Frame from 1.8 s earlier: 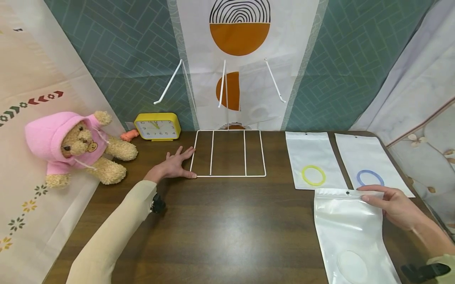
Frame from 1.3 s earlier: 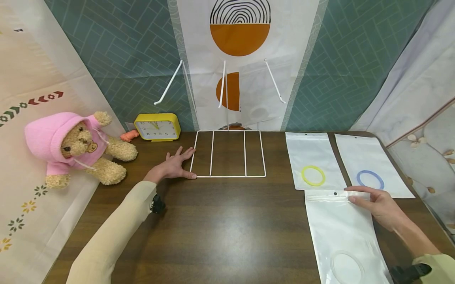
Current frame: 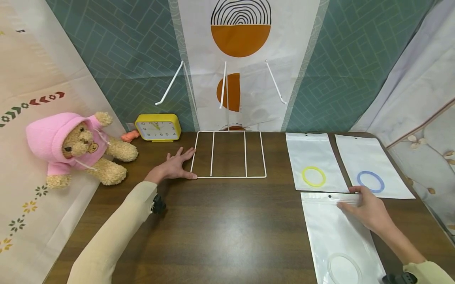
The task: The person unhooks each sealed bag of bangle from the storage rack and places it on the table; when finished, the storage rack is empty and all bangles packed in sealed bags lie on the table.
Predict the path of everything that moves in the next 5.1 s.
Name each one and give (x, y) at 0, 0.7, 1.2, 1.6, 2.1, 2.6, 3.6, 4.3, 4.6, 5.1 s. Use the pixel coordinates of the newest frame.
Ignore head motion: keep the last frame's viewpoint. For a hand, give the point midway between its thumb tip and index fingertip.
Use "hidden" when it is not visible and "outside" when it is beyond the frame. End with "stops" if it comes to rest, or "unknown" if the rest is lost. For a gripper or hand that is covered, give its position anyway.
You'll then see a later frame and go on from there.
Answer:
right hand: (343, 198) (347, 196) (360, 160) (336, 133) (308, 94) (298, 64) (290, 62) (276, 64) (273, 65) (273, 66)

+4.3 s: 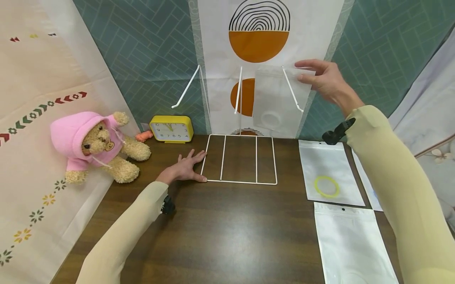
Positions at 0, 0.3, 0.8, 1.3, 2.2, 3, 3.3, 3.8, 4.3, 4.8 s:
white sealed bag with pale bangle: (280, 103) (283, 103) (281, 105) (282, 107) (287, 116) (292, 125) (294, 129) (297, 136) (299, 141) (304, 143)
right hand: (293, 70) (289, 71) (290, 72) (292, 74) (298, 82) (303, 92) (305, 96) (310, 102) (313, 107) (322, 109)

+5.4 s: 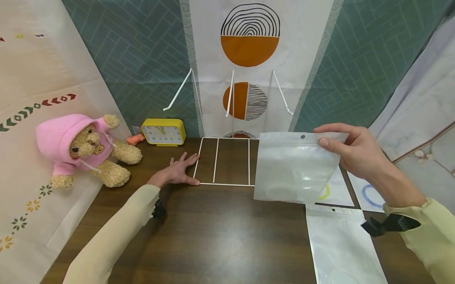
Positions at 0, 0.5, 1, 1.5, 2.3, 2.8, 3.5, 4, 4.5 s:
white sealed bag with pale bangle: (296, 168) (293, 176) (287, 194) (283, 219) (272, 223) (272, 233) (270, 238) (271, 236) hidden
right hand: (315, 138) (310, 154) (308, 170) (303, 194) (283, 181) (278, 190) (273, 195) (273, 194) unknown

